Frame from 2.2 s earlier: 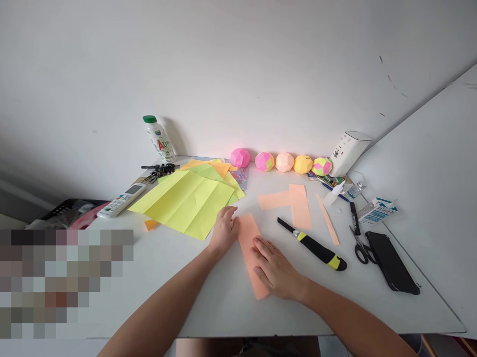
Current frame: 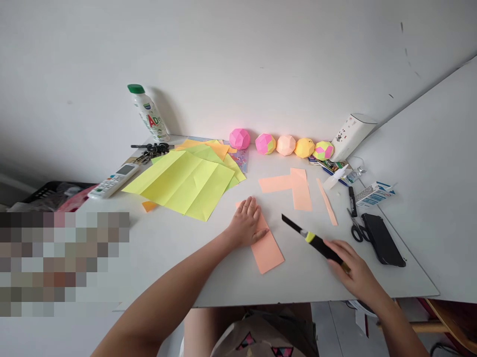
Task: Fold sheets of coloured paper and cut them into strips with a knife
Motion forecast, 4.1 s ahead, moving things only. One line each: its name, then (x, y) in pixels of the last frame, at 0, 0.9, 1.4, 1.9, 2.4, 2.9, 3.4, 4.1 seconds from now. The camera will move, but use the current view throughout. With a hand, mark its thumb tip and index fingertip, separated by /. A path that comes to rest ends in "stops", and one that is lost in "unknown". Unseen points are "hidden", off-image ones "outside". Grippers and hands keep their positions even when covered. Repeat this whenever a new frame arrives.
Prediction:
black and yellow utility knife: (319, 244) (321, 290) (316, 295) (305, 290) (306, 288) (307, 282) (300, 262) (295, 250)
left hand: (268, 230)/(260, 208) (267, 230)/(259, 209) (266, 230)/(262, 214) (277, 246)/(264, 214) (276, 246)/(263, 214) (277, 246)/(264, 214) (277, 246)/(264, 214) (265, 226)/(259, 206)
right hand: (330, 259)/(321, 240) (342, 310)/(328, 286) (331, 319)/(318, 291) (319, 314)/(305, 290) (326, 312)/(309, 289) (324, 304)/(308, 283) (313, 277)/(300, 261) (308, 263)/(295, 250)

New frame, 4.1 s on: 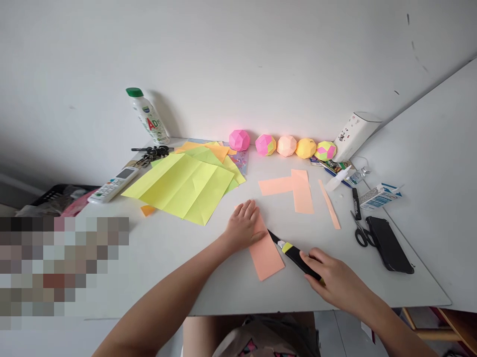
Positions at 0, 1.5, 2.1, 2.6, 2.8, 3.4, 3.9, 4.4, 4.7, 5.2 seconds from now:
peach paper sheet: (262, 248) (269, 271) (269, 270) (270, 271) (267, 264) (261, 266) (268, 200) (302, 189) stops
black and yellow utility knife: (295, 256) (292, 253) (286, 243) (280, 222) (301, 232) (312, 239) (312, 239) (312, 239) (302, 233) (319, 218)
left hand: (265, 230)/(258, 210) (274, 252)/(263, 219) (275, 252)/(261, 218) (274, 252)/(262, 219) (269, 235)/(260, 213) (255, 228)/(255, 215) (237, 192)/(230, 184) (242, 207)/(249, 199) (238, 204)/(224, 192) (224, 197)/(213, 188)
right hand: (309, 270)/(296, 256) (303, 267)/(292, 250) (297, 256)/(288, 242) (290, 234)/(281, 222) (311, 242)/(302, 229) (269, 245)/(265, 225) (283, 204)/(278, 202) (300, 197)/(301, 190) (285, 211)/(290, 196) (319, 214)/(310, 201)

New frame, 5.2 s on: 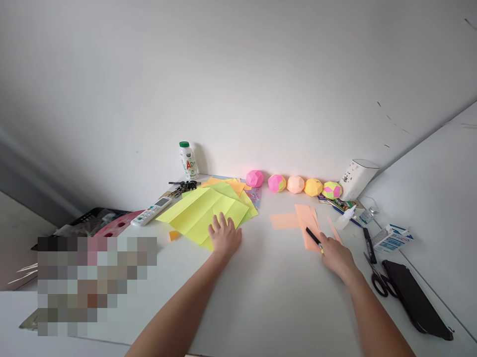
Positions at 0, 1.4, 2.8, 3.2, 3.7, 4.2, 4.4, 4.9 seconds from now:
black and yellow utility knife: (327, 255) (342, 260) stops
creased yellow paper sheet: (206, 217) (199, 215) (244, 272) stops
left hand: (237, 228)/(229, 219) (164, 211)/(143, 205) (249, 294)/(260, 274) (252, 305)/(258, 280) (257, 283)/(257, 274) (272, 255)/(276, 246) (273, 257)/(276, 244) (272, 257)/(276, 251)
right hand: (329, 252)/(319, 238) (318, 246)/(316, 241) (270, 266)/(272, 241) (265, 295)/(262, 269) (272, 295)/(268, 270) (276, 293)/(267, 267) (278, 295)/(270, 268) (291, 314)/(280, 293)

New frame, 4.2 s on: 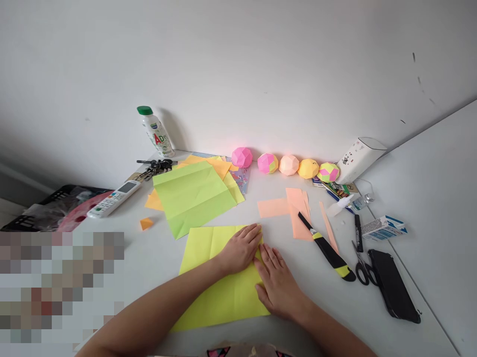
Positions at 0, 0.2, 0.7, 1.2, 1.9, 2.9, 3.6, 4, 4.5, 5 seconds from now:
black and yellow utility knife: (328, 249) (328, 249) (328, 249) (328, 249) (324, 247) (316, 348) (312, 347) (306, 352) (302, 353) (297, 352)
creased yellow paper sheet: (222, 277) (221, 277) (223, 275) (222, 269) stops
left hand: (257, 246)/(263, 235) (258, 248)/(263, 233) (258, 248)/(263, 240) (261, 253)/(261, 236) (258, 250)/(261, 240) (260, 251)/(262, 239) (259, 252)/(260, 239) (260, 252)/(258, 246) (270, 275)/(260, 243) (270, 279)/(260, 243)
right hand: (259, 284)/(252, 258) (261, 285)/(254, 259) (273, 307)/(263, 286) (276, 299)/(264, 286) (328, 262)/(327, 247) outside outside/(320, 356) outside outside outside/(298, 356)

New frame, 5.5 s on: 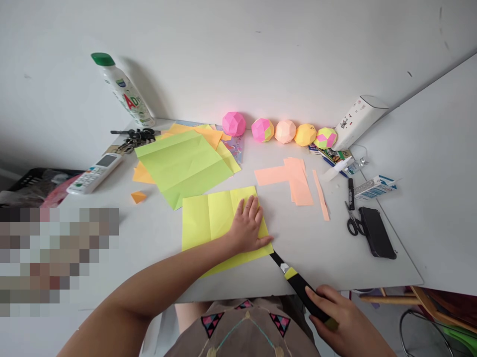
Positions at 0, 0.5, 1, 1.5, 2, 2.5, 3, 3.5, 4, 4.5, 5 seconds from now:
black and yellow utility knife: (300, 286) (297, 277) (294, 264) (292, 252) (290, 253) (288, 244) (285, 239) (282, 231) (281, 230) (278, 219) (274, 210)
left hand: (272, 238)/(261, 209) (273, 237)/(261, 210) (273, 237)/(262, 209) (267, 224)/(260, 210) (264, 224)/(265, 206) (265, 226)/(265, 205) (266, 230)/(260, 200) (266, 232)/(259, 199) (263, 220)/(257, 200) stops
right hand: (317, 312)/(301, 288) (313, 300)/(298, 278) (307, 282)/(293, 264) (304, 269)/(291, 251) (304, 273)/(292, 255) (297, 261)/(288, 244) (294, 256)/(285, 238) (291, 246)/(283, 231) (289, 245)/(282, 229) (285, 233)/(277, 219) (281, 222)/(275, 210)

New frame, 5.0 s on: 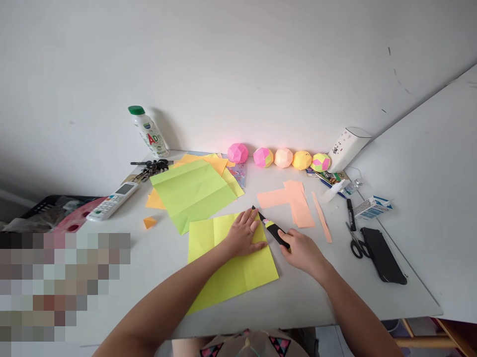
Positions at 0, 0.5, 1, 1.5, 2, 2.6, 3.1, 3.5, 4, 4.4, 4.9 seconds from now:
black and yellow utility knife: (276, 232) (320, 216) (334, 233) (334, 233) (334, 233) (334, 233) (334, 233) (334, 233) (334, 233) (334, 233) (339, 234)
yellow paper strip: hidden hidden hidden (278, 227) (296, 215) stops
left hand: (265, 243)/(259, 222) (254, 223)/(254, 212) (243, 214)/(245, 206) (244, 211)/(245, 206) (244, 220)/(253, 211) (246, 224)/(260, 215) (250, 224)/(257, 217) (258, 229)/(259, 217) (266, 245)/(259, 219) (265, 244)/(263, 227) (268, 246)/(261, 223)
right hand: (283, 244)/(276, 231) (323, 233)/(322, 220) (279, 241)/(279, 234) (283, 222)/(279, 219) (283, 226)/(278, 225) (260, 246)/(252, 241) (254, 250)/(251, 240) (258, 260)/(254, 248) (274, 305)/(267, 296) (323, 256)/(322, 248) (340, 248)/(342, 234)

